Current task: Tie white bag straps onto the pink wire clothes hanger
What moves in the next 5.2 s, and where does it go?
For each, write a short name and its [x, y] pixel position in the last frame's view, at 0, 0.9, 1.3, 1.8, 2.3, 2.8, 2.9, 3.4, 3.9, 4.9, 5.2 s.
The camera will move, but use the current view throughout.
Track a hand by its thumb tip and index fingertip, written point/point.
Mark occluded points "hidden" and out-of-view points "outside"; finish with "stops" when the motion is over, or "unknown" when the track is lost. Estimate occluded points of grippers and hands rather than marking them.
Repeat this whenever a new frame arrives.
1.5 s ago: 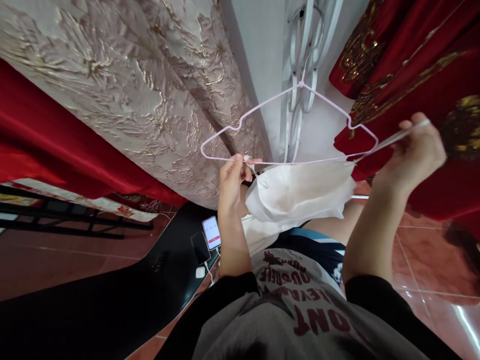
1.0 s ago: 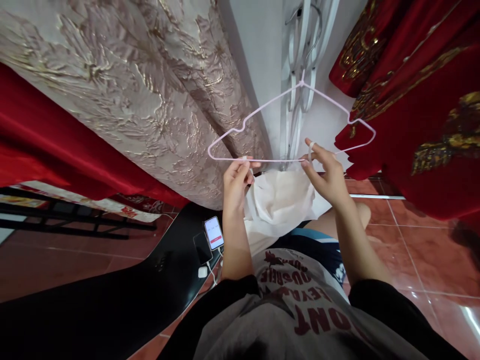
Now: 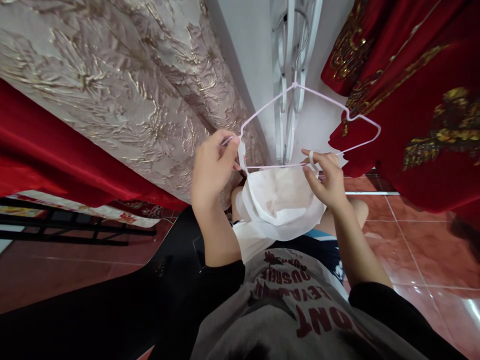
white fabric bag with straps: [281, 201] [289, 199] [293, 197] [284, 199] [276, 199] [277, 199] [277, 200] [275, 202] [270, 199] stops
left hand: [243, 137]/[239, 141] [234, 156]/[242, 165] [234, 155]/[242, 167] [236, 159]/[244, 165] [234, 163]/[233, 162] [245, 155]/[238, 139] [243, 156]/[239, 140] [236, 136]/[238, 139] [203, 142]/[207, 150] [215, 176]/[218, 174] [218, 178]/[220, 173]
right hand: [304, 168]/[299, 153] [368, 146]/[375, 137] [345, 128]/[359, 122] [294, 166]/[288, 162] [289, 171]/[278, 161] stops

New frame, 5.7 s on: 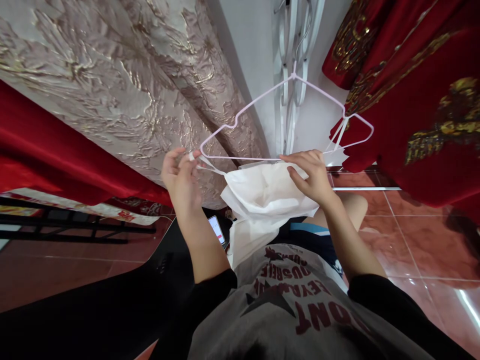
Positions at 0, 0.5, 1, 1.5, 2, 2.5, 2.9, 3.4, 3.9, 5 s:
white fabric bag with straps: [267, 196] [273, 194] [281, 194] [283, 190] [271, 196] [270, 197] [267, 195] [271, 199] [276, 197] [298, 190]
left hand: [197, 157]/[185, 153] [200, 136]/[176, 120] [199, 139]/[207, 155] [195, 136]/[203, 151] [204, 155]/[202, 154] [200, 176]/[197, 164] [190, 180]/[191, 178] [196, 162]/[198, 170] [234, 140]/[237, 139] [236, 155]/[240, 161]
right hand: [290, 167]/[277, 159] [291, 168]/[278, 159] [330, 144]/[334, 136] [394, 119]/[391, 121] [301, 154]/[307, 140] [308, 157]/[315, 140] [303, 158]/[309, 142] [303, 158]/[309, 143] [302, 162]/[305, 149] [363, 121]/[375, 112]

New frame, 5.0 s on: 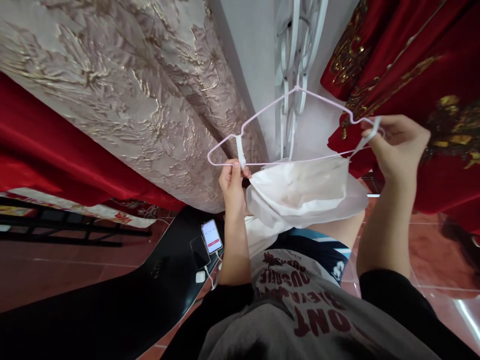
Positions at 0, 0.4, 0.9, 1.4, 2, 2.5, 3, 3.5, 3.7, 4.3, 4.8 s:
white fabric bag with straps: [297, 195] [282, 201] [277, 199] [273, 201] [282, 200] [295, 195] [274, 203] [269, 205] [274, 202] [279, 203] [296, 197]
left hand: [237, 160]/[241, 166] [234, 160]/[240, 165] [248, 154]/[242, 147] [202, 156]/[193, 149] [232, 159]/[238, 167] [235, 157]/[242, 167] [235, 164]/[240, 163] [214, 157]/[205, 142] [239, 143]/[228, 122] [235, 159]/[242, 162] [242, 160]/[250, 167]
right hand: [359, 131]/[369, 124] [304, 161]/[302, 153] [290, 170]/[284, 166] [294, 168]/[286, 168] [326, 152]/[331, 146] [390, 140]/[394, 131] [297, 164]/[301, 154] [308, 162]/[310, 148] [305, 164]/[306, 153] [305, 165]/[304, 154] [382, 143]/[392, 136]

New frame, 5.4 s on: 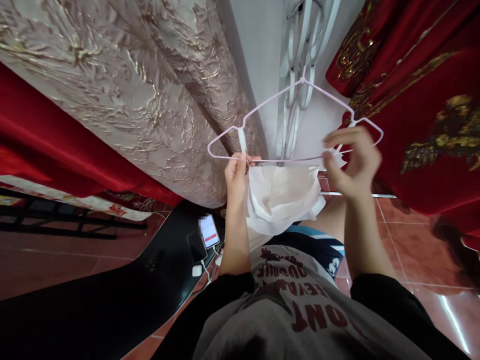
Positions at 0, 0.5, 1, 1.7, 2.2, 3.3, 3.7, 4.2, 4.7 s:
white fabric bag with straps: [282, 197] [274, 201] [276, 197] [267, 202] [269, 199] [277, 194] [281, 195] [288, 194] [290, 195]
left hand: [243, 152]/[249, 163] [250, 165]/[253, 166] [210, 143]/[214, 133] [205, 170]/[207, 169] [216, 178]/[216, 183] [240, 138]/[243, 136] [230, 130]/[232, 137] [223, 147]/[233, 159] [224, 142]/[234, 157]
right hand: [321, 154]/[319, 150] [288, 169]/[278, 162] [292, 166]/[282, 163] [288, 170]/[279, 164] [286, 170]/[277, 163] [295, 168]/[287, 160] [293, 170]/[285, 161] [329, 152]/[341, 133] [394, 129]/[393, 118]

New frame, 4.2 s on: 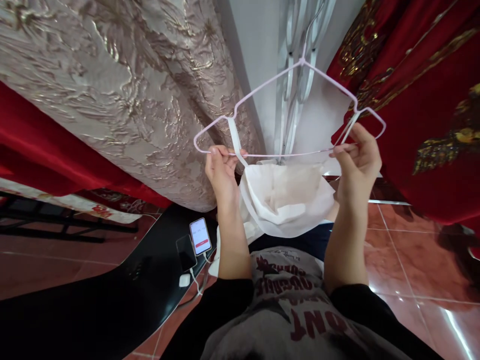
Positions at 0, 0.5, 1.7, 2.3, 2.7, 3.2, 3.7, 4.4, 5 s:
white fabric bag with straps: [283, 197] [287, 198] [279, 207] [266, 198] [272, 199] [284, 200] [272, 203] [269, 195] [276, 198]
left hand: [208, 141]/[223, 156] [211, 136]/[223, 154] [231, 170]/[240, 175] [195, 143]/[199, 139] [223, 140]/[236, 149] [228, 139]/[239, 151] [230, 146]/[233, 148] [220, 138]/[210, 129] [217, 142]/[230, 153]
right hand: [331, 150]/[345, 128] [408, 122]/[406, 110] [321, 159]/[319, 146] [307, 165]/[306, 150] [353, 163]/[348, 158] [341, 133]/[348, 125] [284, 168]/[277, 166] [294, 166]/[284, 164] [289, 168]/[280, 165]

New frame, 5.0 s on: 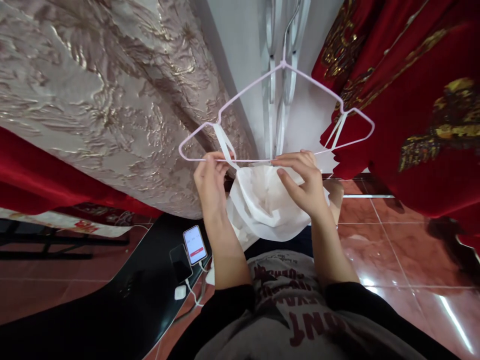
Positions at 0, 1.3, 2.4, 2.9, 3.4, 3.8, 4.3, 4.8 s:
pink wire clothes hanger: [283, 64] [280, 57] [282, 62] [273, 60] [273, 61] [274, 60] [285, 59] [283, 62]
white fabric bag with straps: [269, 202] [290, 197] [258, 204] [260, 207] [277, 203] [264, 204] [253, 204] [261, 203]
left hand: [203, 148]/[219, 158] [207, 146]/[222, 160] [143, 145]/[146, 133] [196, 148]/[214, 155] [200, 145]/[214, 156] [207, 149]/[219, 157] [159, 164]/[155, 161] [199, 125]/[208, 124]
right hand: [280, 171]/[271, 168] [432, 143]/[431, 117] [295, 166]/[292, 157] [309, 164]/[298, 160] [330, 130]/[337, 124] [276, 167]/[269, 160] [292, 167]/[281, 165] [286, 167]/[278, 165]

